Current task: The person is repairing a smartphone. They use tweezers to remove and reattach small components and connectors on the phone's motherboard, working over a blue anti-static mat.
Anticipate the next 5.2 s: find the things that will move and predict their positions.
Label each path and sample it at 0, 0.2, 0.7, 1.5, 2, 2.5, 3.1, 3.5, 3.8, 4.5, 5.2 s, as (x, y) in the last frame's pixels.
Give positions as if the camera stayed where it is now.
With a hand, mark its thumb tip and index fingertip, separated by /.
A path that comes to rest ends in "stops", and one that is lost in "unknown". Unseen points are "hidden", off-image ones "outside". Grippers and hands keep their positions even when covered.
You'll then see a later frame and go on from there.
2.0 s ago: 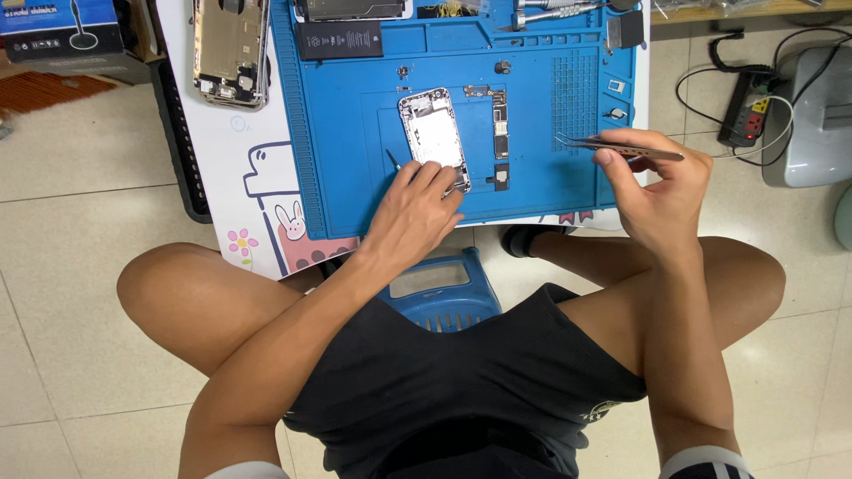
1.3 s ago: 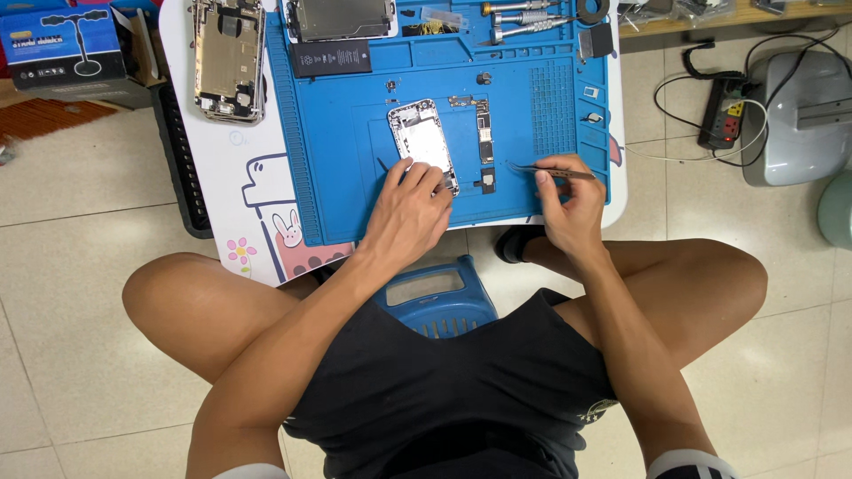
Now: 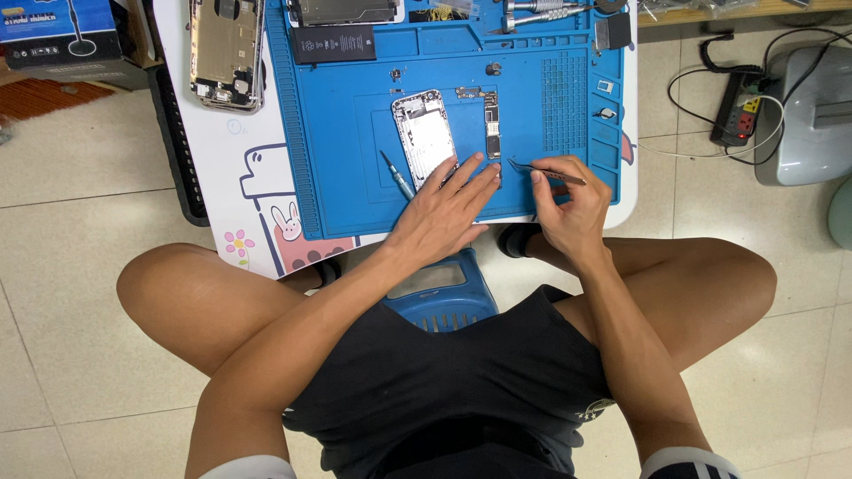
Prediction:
curved metal tweezers: (549, 173) (549, 172) (547, 178) (537, 180) (541, 188) (541, 185) (542, 186) (569, 173) (546, 181) (544, 180) (554, 179)
left hand: (486, 225)/(499, 179) (482, 225)/(499, 179) (481, 191)/(490, 167) (479, 195)/(482, 192) (476, 186)/(478, 184) (478, 189)/(478, 187) (479, 191)/(479, 191) (484, 204)/(484, 193) (480, 208)/(481, 197) stops
right hand: (536, 169)/(534, 163) (537, 167)/(534, 164) (534, 179)/(531, 174) (518, 184)/(517, 179) (527, 189)/(526, 184) (527, 187)/(526, 183) (523, 188)/(523, 186) (552, 169)/(551, 165) (537, 178)/(535, 173) (533, 174)/(529, 171) (539, 172)/(538, 169)

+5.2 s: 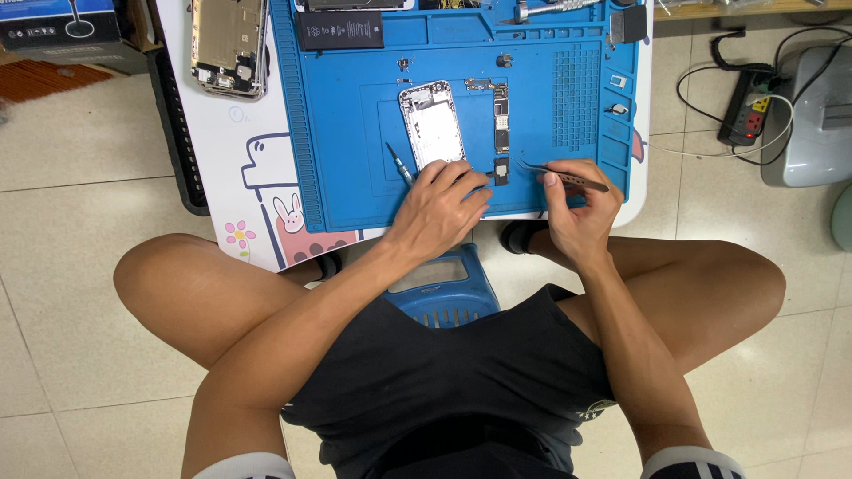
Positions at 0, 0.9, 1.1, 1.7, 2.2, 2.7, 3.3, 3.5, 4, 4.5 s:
curved metal tweezers: (564, 177) (557, 163) (563, 169) (528, 202) (570, 182) (546, 201) (554, 202) (552, 204) (557, 201) (548, 199)
small black phone speaker module: (502, 172) (500, 173) (504, 175) hidden hidden (479, 181) (483, 183) (481, 174) (475, 177) (480, 186)
left hand: (486, 200)/(485, 194) (486, 197)/(483, 192) (494, 201)/(491, 174) (484, 193)/(493, 166) (484, 184)/(480, 140) (491, 208)/(489, 153) (493, 207)/(497, 155) (483, 194)/(494, 149) (475, 177)/(488, 162) (482, 188)/(492, 178)
right hand: (550, 169)/(548, 165) (544, 165)/(539, 160) (548, 169)/(545, 166) (511, 194)/(506, 196) (554, 177)/(552, 173) (523, 194)/(525, 190) (531, 196)/(533, 193) (525, 199)/(529, 194) (538, 199)/(539, 194) (516, 188)/(511, 184)

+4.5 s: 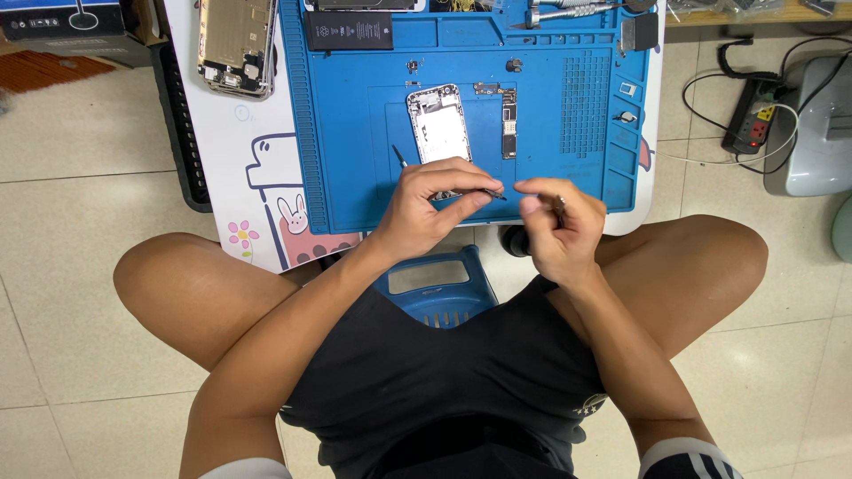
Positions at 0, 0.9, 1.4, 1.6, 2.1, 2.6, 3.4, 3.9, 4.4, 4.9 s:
curved metal tweezers: (556, 206) (544, 221) (540, 224) (538, 226) (538, 228) (535, 228) (537, 210) (536, 201) (577, 182) (569, 185)
small black phone speaker module: (490, 193) (496, 203) (496, 204) (494, 204) (494, 205) (489, 208) (486, 206) (486, 204) (479, 183) (476, 178)
left hand: (491, 195)/(502, 185) (491, 200)/(506, 196) (489, 206)/(501, 198) (488, 206)/(500, 199) (486, 206)/(497, 201) (485, 209)/(494, 204) (485, 210)/(490, 200) (483, 209)/(491, 197) (475, 193)/(483, 161) (467, 180)/(480, 154)
right hand: (525, 195)/(519, 191) (505, 202)/(508, 204) (503, 202)/(506, 204) (502, 203)/(505, 207) (499, 203)/(503, 207) (496, 205)/(499, 209) (495, 210)/(502, 210) (494, 210)/(501, 209) (566, 166)/(533, 177) (591, 159)/(552, 184)

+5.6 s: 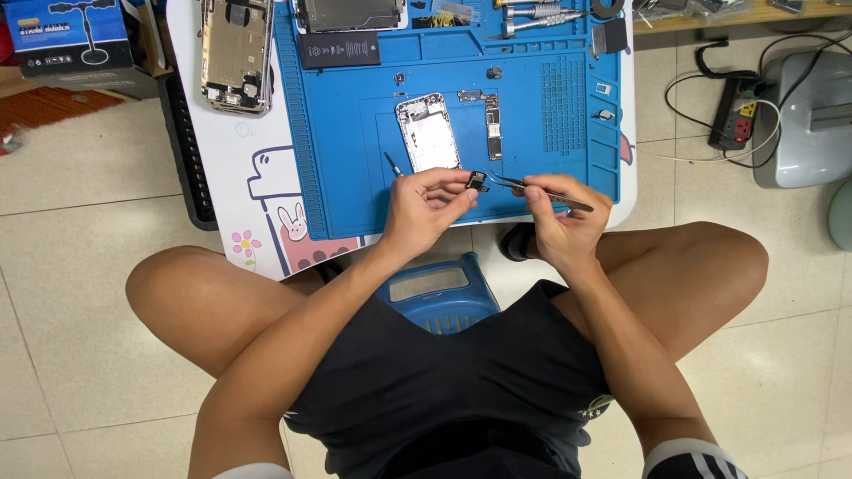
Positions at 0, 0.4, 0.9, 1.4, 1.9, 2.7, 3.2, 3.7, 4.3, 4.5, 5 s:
curved metal tweezers: (543, 192) (547, 193) (536, 200) (552, 185) (545, 182) (555, 192) (551, 175) stops
small black phone speaker module: (477, 182) (484, 188) (479, 185) (471, 166) (472, 172) (496, 189) (496, 179) stops
left hand: (474, 195)/(472, 175) (482, 201)/(480, 167) (483, 198)/(482, 173) (470, 181)/(466, 156) (474, 184)/(465, 170) (490, 205)/(483, 189) (481, 198)/(479, 198) (488, 206)/(494, 193) (496, 220)/(501, 192) stops
right hand: (526, 183)/(525, 181) (535, 183)/(526, 183) (518, 183)/(511, 188) (547, 175)/(531, 177) (549, 173)/(531, 172) (562, 185)/(554, 184) (552, 165)/(554, 162) stops

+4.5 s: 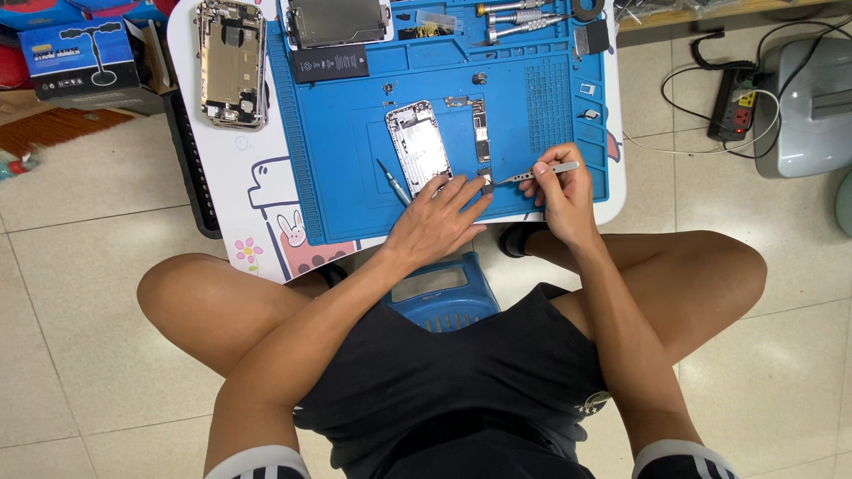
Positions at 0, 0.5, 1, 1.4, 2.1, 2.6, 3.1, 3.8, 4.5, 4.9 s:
curved metal tweezers: (537, 174) (538, 174) (541, 174) (555, 168) (548, 174) (547, 173) (538, 174) (512, 178) stops
right hand: (538, 164)/(541, 164) (542, 163)/(543, 163) (542, 163)/(543, 163) (560, 156)/(562, 153) (529, 169)/(535, 169) (525, 172)/(528, 165) (512, 172)/(515, 164) (493, 173)/(491, 173) stops

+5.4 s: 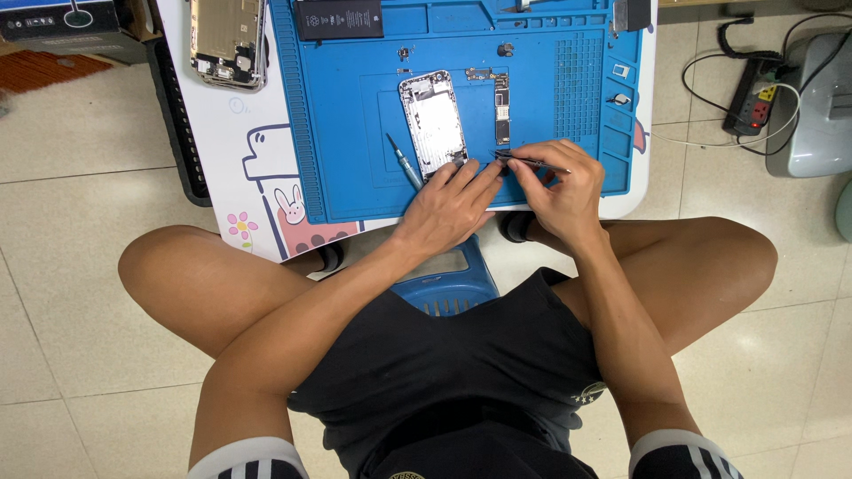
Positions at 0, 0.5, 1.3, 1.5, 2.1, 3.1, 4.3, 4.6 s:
curved metal tweezers: (532, 162) (535, 166) (535, 163) (541, 161) (544, 120) (537, 112) (563, 108) (577, 118)
left hand: (495, 209)/(501, 174) (496, 208)/(500, 175) (496, 208)/(500, 175) (496, 208)/(500, 177) (493, 208)/(498, 177) (492, 206)/(497, 175) (495, 212)/(496, 176) (494, 177)/(489, 150)
right hand: (513, 154)/(512, 156) (512, 158)/(511, 159) (514, 154)/(511, 156) (520, 152)/(517, 153) (525, 130)/(539, 110) (521, 126)/(532, 99) (542, 119)/(553, 98) (556, 124)/(570, 105)

